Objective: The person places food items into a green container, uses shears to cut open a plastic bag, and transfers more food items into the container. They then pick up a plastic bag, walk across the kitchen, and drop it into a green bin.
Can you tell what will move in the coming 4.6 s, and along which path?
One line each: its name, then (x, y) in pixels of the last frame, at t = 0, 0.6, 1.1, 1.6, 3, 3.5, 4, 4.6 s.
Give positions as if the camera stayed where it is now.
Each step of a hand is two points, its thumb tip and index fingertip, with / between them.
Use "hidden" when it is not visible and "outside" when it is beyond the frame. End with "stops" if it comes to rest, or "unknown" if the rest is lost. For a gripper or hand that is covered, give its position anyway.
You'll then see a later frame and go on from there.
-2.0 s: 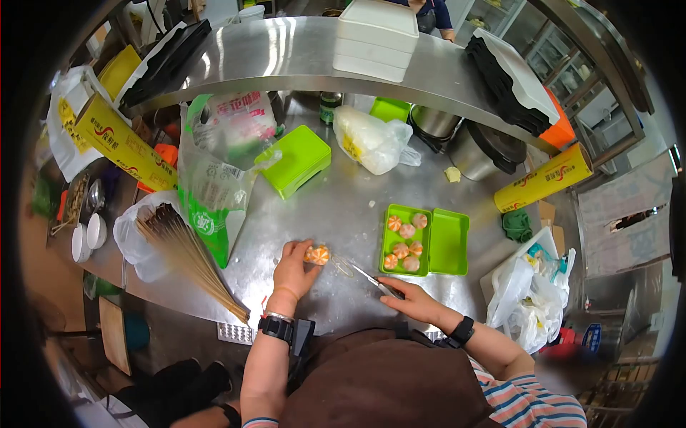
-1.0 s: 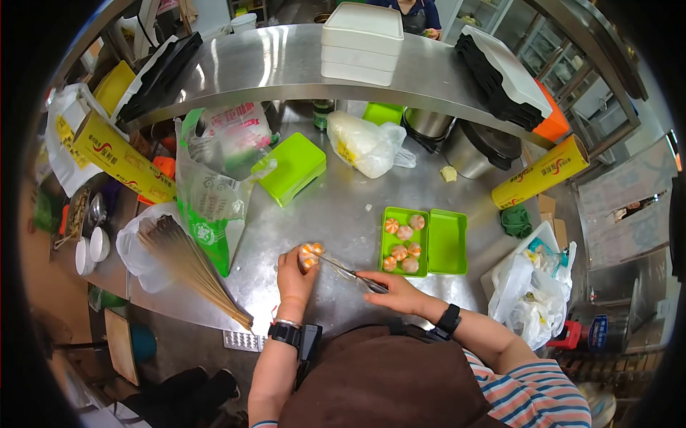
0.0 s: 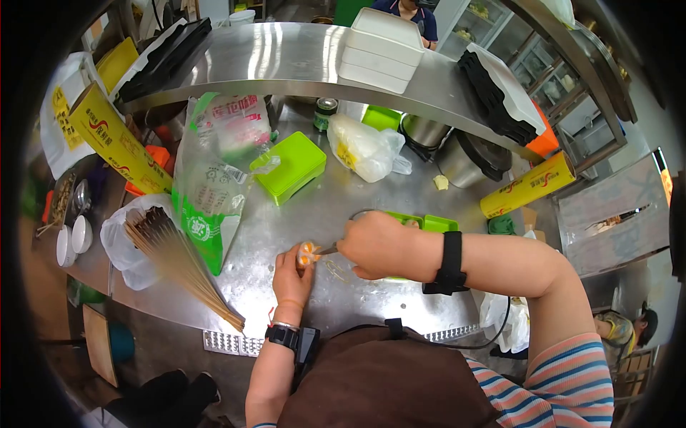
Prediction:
metal kitchen shears: (334, 248) hidden hidden hidden (332, 263) (347, 257) (346, 262) (348, 251)
left hand: (311, 266)/(299, 245) (309, 265)/(300, 245) (304, 265)/(298, 247) (304, 264)/(299, 249) (329, 266)/(304, 251) (331, 263)/(306, 248) (322, 259)/(307, 252) (324, 258)/(311, 258)
right hand: (361, 268)/(360, 249) (333, 234)/(332, 233) (325, 257)/(321, 253) (324, 242)/(323, 235) (351, 277)/(342, 259) (359, 272)/(353, 256) (359, 277)/(352, 262) (363, 273)/(356, 253)

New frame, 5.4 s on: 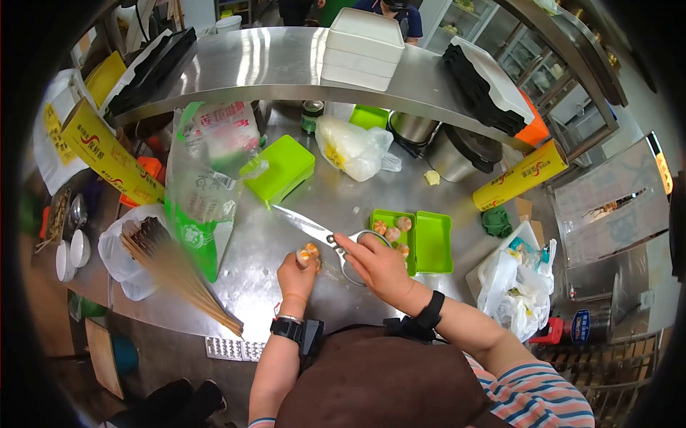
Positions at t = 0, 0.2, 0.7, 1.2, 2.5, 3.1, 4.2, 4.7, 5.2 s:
metal kitchen shears: (332, 240) (330, 253) (331, 238) (324, 241) (443, 305) (433, 320) (380, 294) (363, 288) (362, 287)
orange-striped fish ball: (308, 255) (310, 259) (311, 256) (312, 256) (381, 285) hidden (316, 276) stops
left hand: (314, 256)/(304, 262) (315, 257)/(306, 262) (316, 256)/(308, 262) (317, 259)/(309, 263) (330, 275)/(331, 254) (355, 296)/(362, 286) (324, 285)/(314, 269) (324, 280)/(313, 267) (326, 280)/(313, 267)
right hand: (349, 259)/(340, 239) (351, 268)/(340, 252) (349, 256)/(339, 236) (354, 262)/(335, 240) (445, 322)/(450, 303) (443, 336)/(443, 322) (396, 312)/(387, 289) (377, 310)/(367, 286) (376, 308)/(367, 284)

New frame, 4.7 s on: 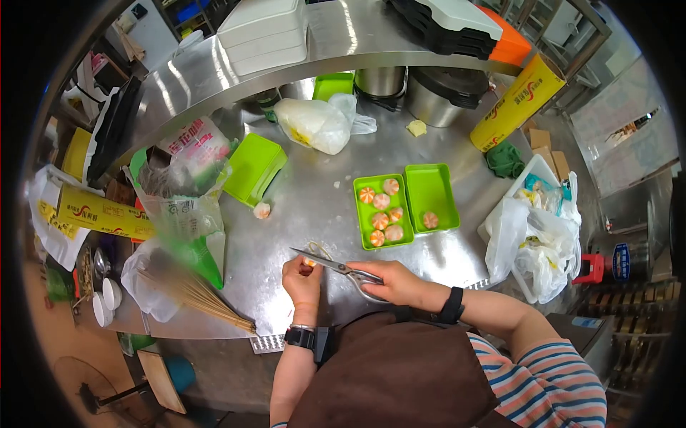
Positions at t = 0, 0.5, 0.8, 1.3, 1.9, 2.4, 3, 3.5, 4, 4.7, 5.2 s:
metal kitchen shears: (345, 270) (347, 267) (349, 268) (351, 268) (358, 265) (356, 262) (363, 270) (362, 274) (357, 272) (373, 271) (360, 267)
orange-striped fish ball: (310, 262) (309, 261) (308, 262) (309, 262) (308, 260) (307, 260) (314, 269) (313, 268) (313, 267) (294, 263) (311, 248)
left hand: (318, 264)/(304, 254) (319, 264)/(304, 254) (317, 265)/(303, 256) (318, 266)/(304, 257) (315, 266)/(301, 250) (316, 267)/(301, 254) (320, 282)/(302, 265) (323, 277)/(310, 261) (321, 274)/(307, 261) (280, 265)/(289, 251) (306, 253)/(305, 236)
right hand: (364, 290)/(349, 267) (365, 287)/(351, 264) (366, 288)/(353, 264) (366, 286)/(353, 264) (374, 285)/(364, 263) (371, 283)/(361, 260) (376, 288)/(368, 266) (375, 293)/(366, 272) (371, 292)/(360, 271) (389, 289)/(377, 266) (391, 282)/(375, 264)

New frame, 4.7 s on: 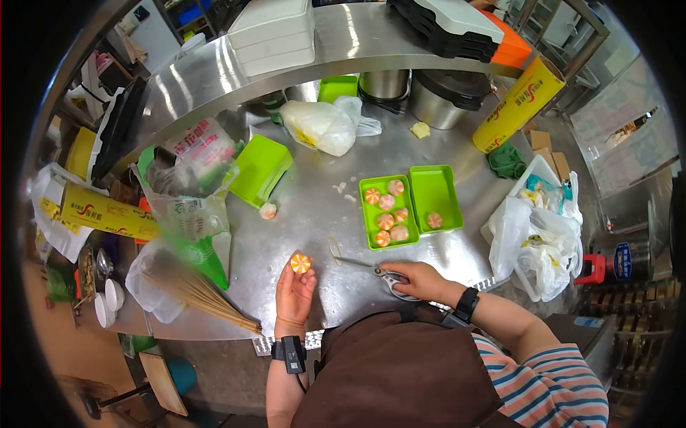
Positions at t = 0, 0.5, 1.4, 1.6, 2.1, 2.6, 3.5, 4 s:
green tray of striped fish balls: (388, 212) (388, 212) (388, 214) (375, 220) stops
orange-striped fish ball: (300, 263) (319, 247) (374, 234) stops
orange-striped fish ball: (268, 211) (268, 211) (268, 211) (268, 211) (276, 215) (295, 230) (262, 216) (262, 216)
orange-striped fish ball: (434, 220) (434, 220) (439, 218) (436, 219) (427, 214) (319, 232) (293, 230) (293, 230)
left hand: (287, 265)/(296, 251) (314, 252)/(313, 236) (363, 239)/(355, 225) (351, 247)/(344, 234) (281, 220)/(273, 201) (304, 232)/(298, 219) (360, 232)/(361, 224) (350, 220)/(352, 209)
right hand: (395, 288)/(383, 266) (397, 281)/(381, 264) (439, 239)/(437, 226) (443, 226)/(442, 216) (425, 218)/(430, 215) (321, 237)/(319, 226) (389, 232)/(387, 222) (392, 223)/(393, 218)

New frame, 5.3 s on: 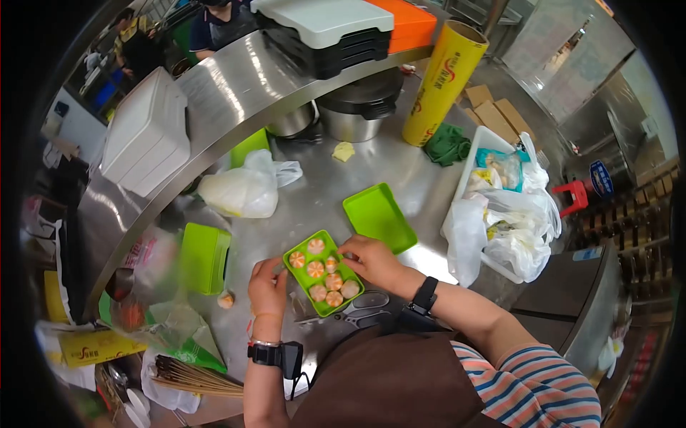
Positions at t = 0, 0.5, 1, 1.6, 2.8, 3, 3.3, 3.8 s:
metal kitchen shears: (345, 315) (345, 315) (345, 315) (345, 315) (369, 301) (364, 300) (368, 299) (374, 298)
green tray of striped fish balls: (323, 273) (325, 275) (321, 273) (283, 279) (276, 276) stops
thin rubber band: hidden hidden hidden hidden hidden (272, 333) (283, 331) (273, 366)
left hand: (282, 276)/(279, 260) (309, 273)/(306, 265) (314, 313)/(303, 298) (281, 315)/(273, 304) (266, 331)/(265, 333) (264, 337)/(261, 340) (266, 334)/(263, 332) (254, 306)/(249, 303)
right hand: (344, 263)/(340, 255) (329, 265)/(332, 263) (364, 290)/(365, 278) (319, 294)/(320, 282) (400, 309)/(373, 299) (389, 307)/(368, 292) (310, 352)/(304, 342) (283, 373)/(282, 370)

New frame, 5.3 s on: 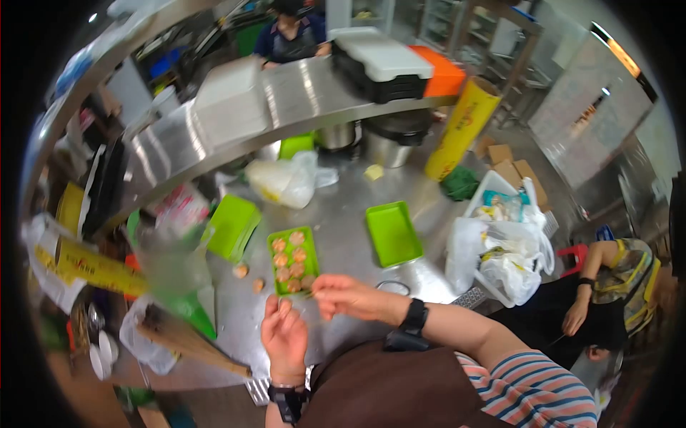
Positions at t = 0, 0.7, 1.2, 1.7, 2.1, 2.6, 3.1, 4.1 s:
teal bag of food balls: (504, 205) (504, 205) (504, 205) (504, 205) (511, 205) (516, 189) (490, 197) (392, 259)
knotted white plastic bag: (533, 212) (533, 212) (533, 212) (535, 186) (535, 161) (535, 161) (535, 161) hidden
left hand: (278, 312)/(277, 296) (304, 268)/(308, 248) unknown
right hand: (318, 295)/(312, 295) (319, 315)/(311, 309) unknown

